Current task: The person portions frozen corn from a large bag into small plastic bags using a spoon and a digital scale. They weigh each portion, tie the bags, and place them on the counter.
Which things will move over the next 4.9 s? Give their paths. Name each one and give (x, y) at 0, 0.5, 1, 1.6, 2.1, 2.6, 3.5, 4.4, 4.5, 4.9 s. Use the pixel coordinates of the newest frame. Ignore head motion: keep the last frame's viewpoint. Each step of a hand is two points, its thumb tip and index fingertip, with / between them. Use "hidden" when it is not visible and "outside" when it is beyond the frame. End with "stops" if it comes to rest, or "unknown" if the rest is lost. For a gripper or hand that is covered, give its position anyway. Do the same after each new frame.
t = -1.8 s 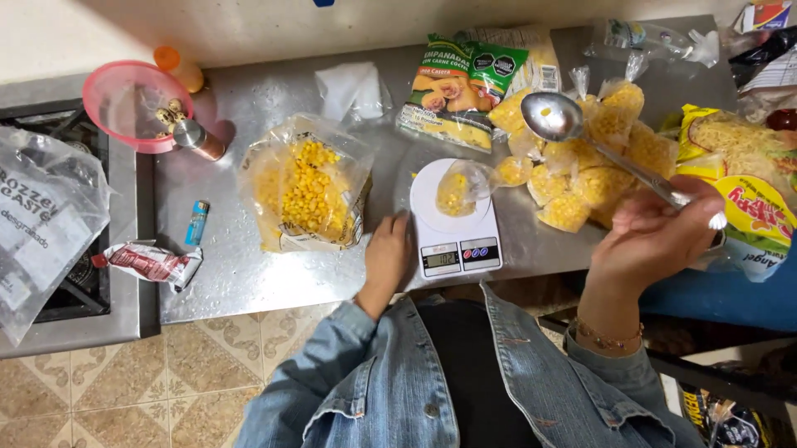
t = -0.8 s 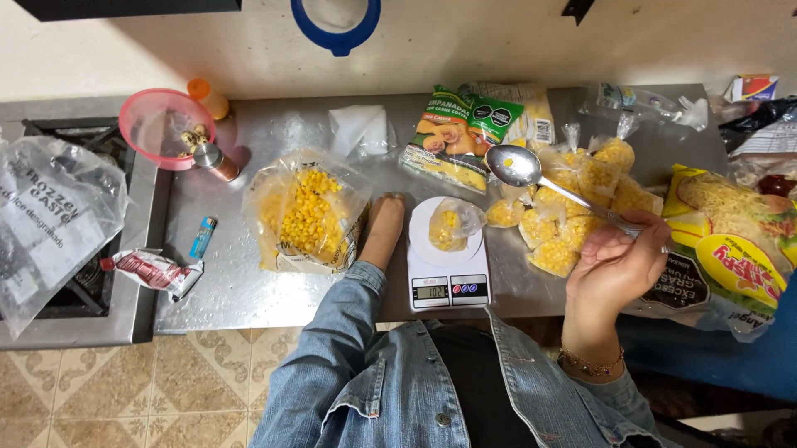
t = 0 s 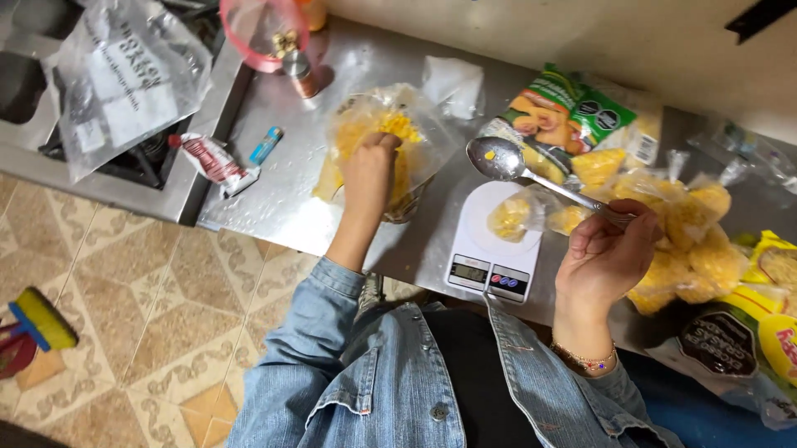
metal spoon: (554, 188) (518, 184) (522, 199) (503, 196) (514, 190) (630, 246) (566, 222) (573, 235) (576, 235) (590, 227)
left hand: (392, 157)/(398, 143) (394, 264)/(418, 247) (401, 254)/(405, 251) (408, 249)/(412, 248) (364, 151)/(371, 150) (468, 173)/(461, 163) (497, 216)/(500, 193) (484, 202)/(500, 192) (482, 201)/(500, 191) (475, 199)/(496, 187)
right hand: (653, 221)/(613, 211) (613, 219)/(573, 213) (613, 237)/(581, 222) (585, 234)/(553, 219) (604, 243)/(572, 225) (730, 323)/(675, 296) (591, 220)/(564, 224) (640, 250)/(605, 244) (643, 251)/(609, 244) (680, 253)/(645, 245)

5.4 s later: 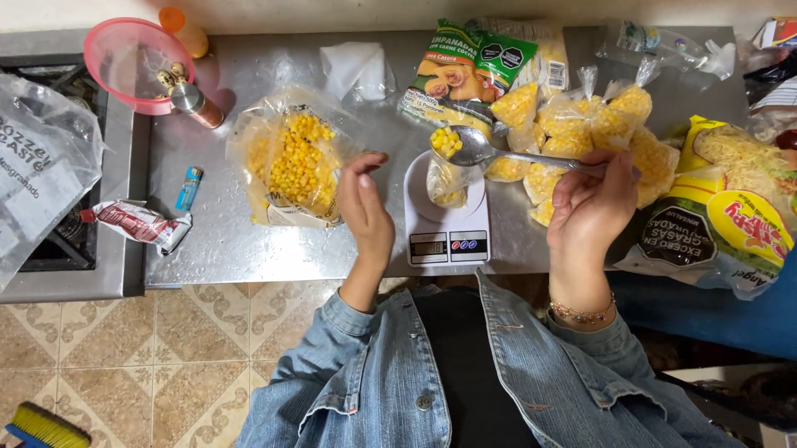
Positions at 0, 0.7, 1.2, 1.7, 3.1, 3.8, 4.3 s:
metal spoon: (523, 157) (547, 174) (551, 173) (339, 160) (299, 181) stops
small clear bag of corn: (447, 184) (447, 184) (447, 184) (447, 184) (447, 184) (449, 202) (450, 215)
left hand: (360, 175)/(381, 158) (451, 159)/(472, 149) (422, 169)/(443, 145) (244, 187)/(247, 173) (340, 240)/(348, 225) (465, 197)/(458, 176) (452, 196)/(454, 202)
right hand: (625, 157)/(587, 161) (638, 179)/(596, 177) (640, 176)/(600, 175) (357, 176)/(347, 168) (460, 168)/(489, 109) (434, 183)/(452, 190) (493, 242)/(490, 126)

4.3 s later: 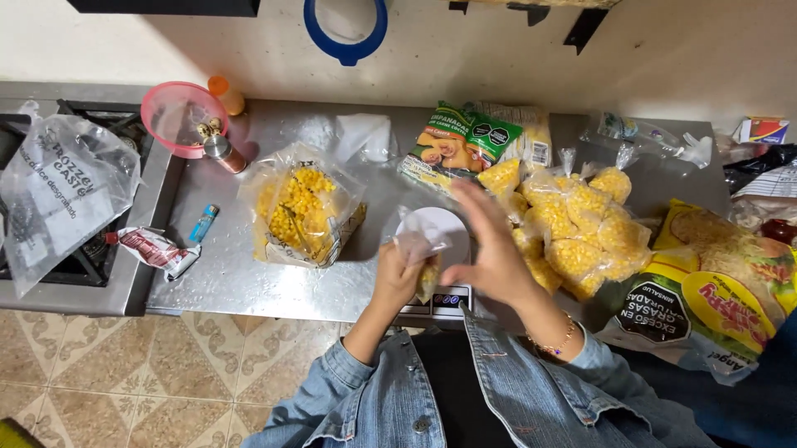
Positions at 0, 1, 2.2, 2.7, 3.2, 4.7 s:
small clear bag of corn: (423, 268) (432, 317) hidden (434, 315) (433, 324) (431, 322)
left hand: (425, 250)/(429, 256) (453, 286)/(450, 302) (434, 266)/(435, 261) (434, 282)/(440, 291) (442, 289)/(447, 299) (435, 292)/(438, 289)
right hand: (440, 291)/(450, 192) (467, 219)/(455, 226) (432, 275)/(443, 291) (439, 280)/(436, 269) (443, 301)/(455, 299) (446, 294)/(442, 290)

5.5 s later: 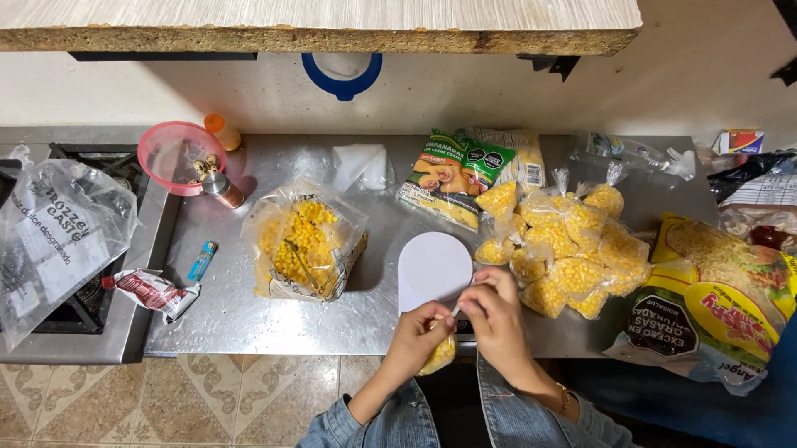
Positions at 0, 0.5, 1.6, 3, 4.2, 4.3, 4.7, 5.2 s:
small clear bag of corn: (438, 352) (467, 306) hidden hidden hidden hidden hidden hidden
stack of empty clear plastic bags: (361, 165) (361, 165) (361, 165) (418, 185) (247, 309) (244, 306) (254, 295) (234, 300)
single empty clear plastic bag: hidden hidden hidden hidden hidden hidden (237, 296) (333, 359)
left hand: (455, 319)/(456, 324) (465, 282)/(472, 284) (460, 294)/(464, 286) (357, 258)/(361, 239) (209, 333)/(218, 328) (201, 323)/(209, 318) (214, 288)/(176, 278) (325, 341)/(332, 326)
right hand: (464, 302)/(462, 304) (468, 317)/(492, 261) (554, 245)/(587, 218) (425, 155)/(428, 150) (222, 297)/(218, 290) (222, 290)/(215, 280) (256, 297)/(252, 287) (322, 341)/(324, 328)

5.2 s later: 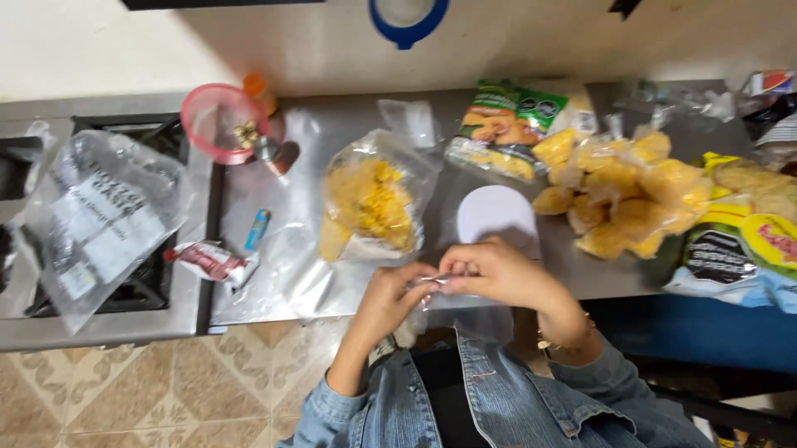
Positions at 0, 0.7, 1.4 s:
single empty clear plastic bag: (455, 305) (531, 239) (515, 229)
left hand: (440, 289)/(443, 275) (490, 246)/(495, 247) (522, 228)/(512, 241)
right hand: (444, 288)/(443, 276) (582, 210)/(568, 209) (515, 246)/(523, 239)

